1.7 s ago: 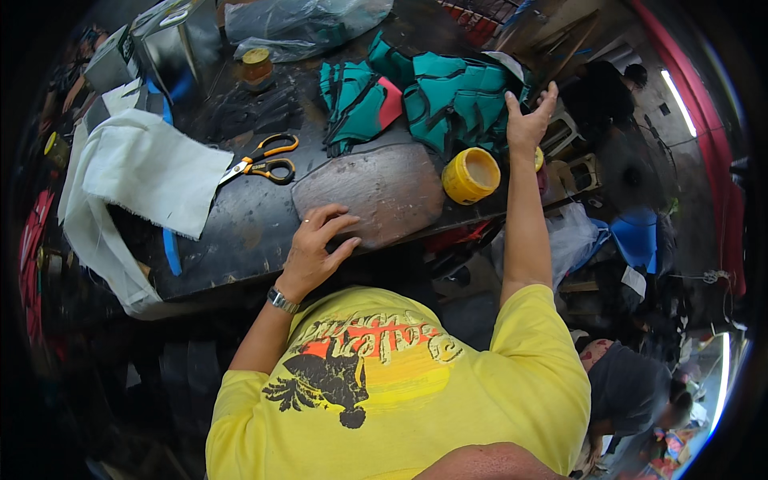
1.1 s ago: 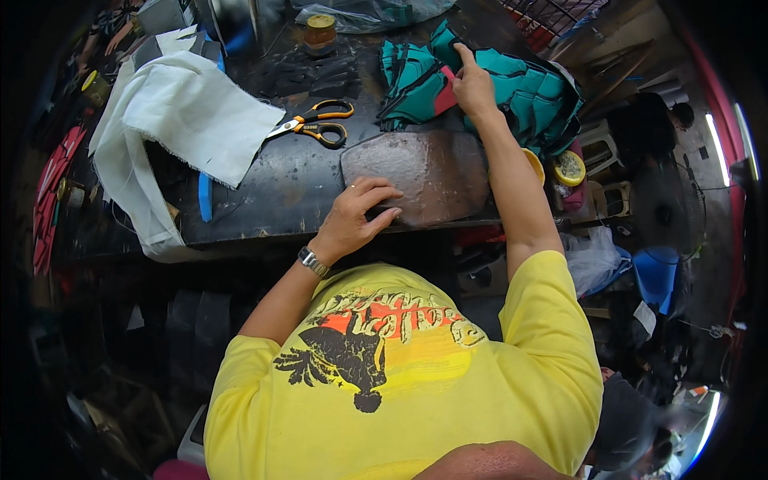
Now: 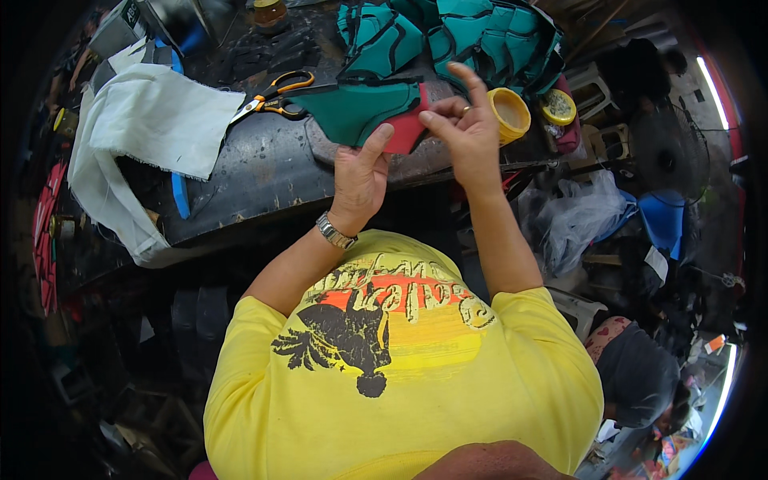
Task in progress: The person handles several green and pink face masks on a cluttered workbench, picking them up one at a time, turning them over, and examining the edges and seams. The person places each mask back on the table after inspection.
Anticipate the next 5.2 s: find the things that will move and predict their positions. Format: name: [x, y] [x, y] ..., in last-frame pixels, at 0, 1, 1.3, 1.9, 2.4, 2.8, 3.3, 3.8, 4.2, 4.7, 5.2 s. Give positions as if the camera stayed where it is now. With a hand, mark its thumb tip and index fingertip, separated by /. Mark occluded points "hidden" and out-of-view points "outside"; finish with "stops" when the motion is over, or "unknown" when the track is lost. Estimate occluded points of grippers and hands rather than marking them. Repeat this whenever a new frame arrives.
green and pink fabric mask piece: [372, 112] [367, 102] [370, 107] [367, 109] [378, 118] [377, 119] [377, 125] [374, 129] [379, 136] [378, 145] [382, 148]
left hand: [381, 128]/[376, 107] [375, 108]/[375, 90] [385, 111]/[385, 93] [367, 106]/[376, 96] [356, 110]/[389, 100] [353, 113]/[380, 105] [353, 117]/[378, 111] [350, 117]/[375, 112] [363, 126]/[378, 120] [391, 150]/[392, 134] [390, 150]/[392, 118]
right hand: [425, 115]/[451, 67] [496, 130]/[501, 123] [424, 152]/[426, 106] [404, 190]/[397, 149] [388, 174]/[402, 101] [393, 177]/[388, 137] [392, 185]/[385, 137] [390, 199]/[382, 143] [414, 184]/[407, 145] [421, 143]/[431, 95] [446, 120]/[451, 92]

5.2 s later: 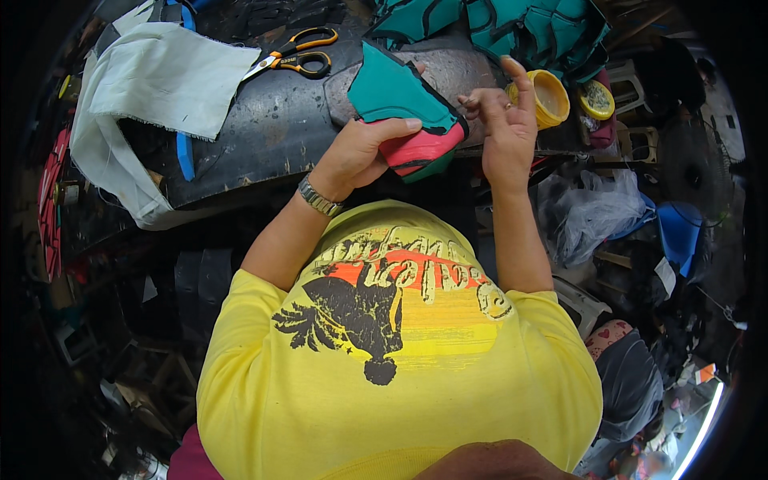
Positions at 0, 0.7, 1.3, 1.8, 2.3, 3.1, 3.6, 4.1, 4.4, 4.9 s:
green and pink fabric mask piece: [408, 116] [402, 125] [400, 116] [399, 113] [410, 111] [415, 115] [413, 109] [395, 100] [397, 100] [393, 69]
left hand: [418, 120]/[421, 85] [402, 112]/[412, 106] [387, 99]/[397, 76] [377, 91]/[396, 69] [415, 133]/[415, 99] [421, 137]/[424, 107] [419, 128]/[422, 100] [388, 92]/[405, 83] [393, 94]/[409, 82] [407, 96]/[403, 73]
right hand: [482, 95]/[489, 66] [440, 137]/[444, 108] [547, 91]/[553, 85] [545, 112]/[561, 106] [433, 137]/[461, 80] [499, 107]/[514, 82] [465, 124]/[460, 104] [432, 162]/[426, 128] [426, 137]/[438, 92] [406, 152]/[440, 67]

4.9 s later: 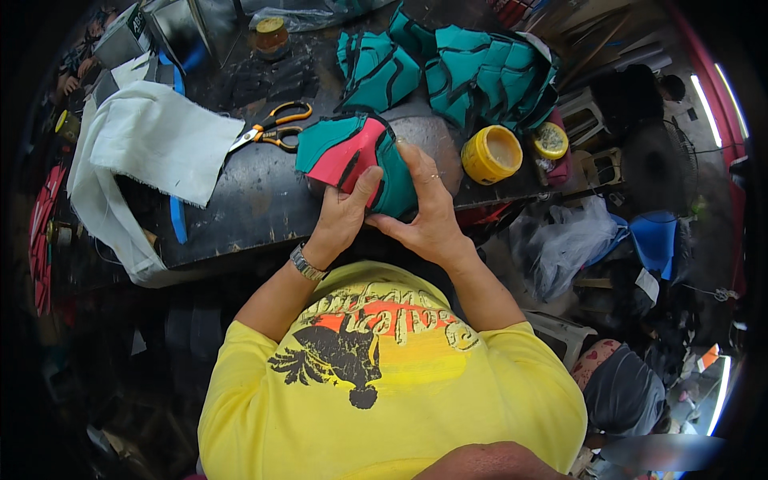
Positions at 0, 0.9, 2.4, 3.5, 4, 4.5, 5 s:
green and pink fabric mask piece: [358, 156] [436, 34] [420, 83] stops
green fabric mask piece with black trim: [384, 77] [384, 77] [349, 151] [373, 150] [369, 151] [382, 158] [379, 158]
left hand: [373, 168]/[369, 145] [375, 200]/[377, 168] [369, 168]/[361, 144] [383, 169]/[399, 146] [370, 164]/[390, 151] [357, 161]/[385, 151] [358, 165]/[383, 156]
right hand: [375, 219]/[399, 142] [429, 50]/[456, 7] [400, 153]/[431, 90] [446, 199]/[443, 158] [416, 205]/[419, 164] [431, 191]/[422, 143] [394, 212]/[397, 165]

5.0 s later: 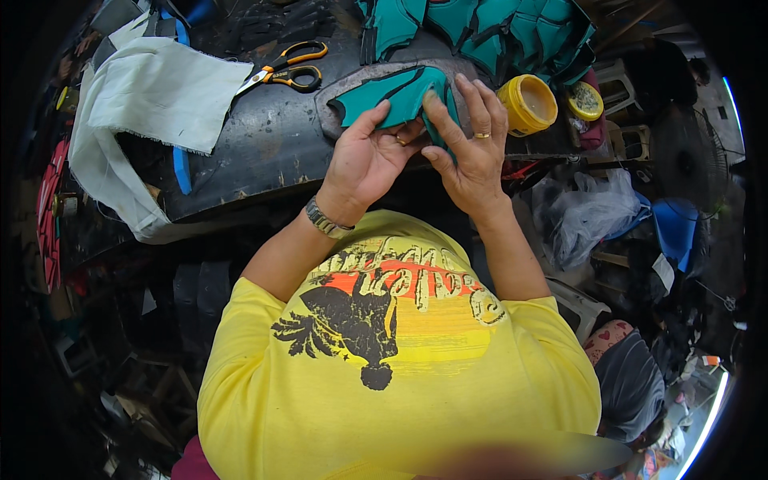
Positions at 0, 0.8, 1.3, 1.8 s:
green fabric mask piece with black trim: [402, 98] [413, 109] [417, 109] [412, 105]
left hand: [377, 103]/[407, 95] [378, 106]/[412, 101] [389, 110]/[421, 104] [383, 107]/[416, 100]
right hand: [417, 156]/[422, 104] [552, 92]/[559, 92] [450, 161]/[438, 105] [418, 201]/[408, 137]

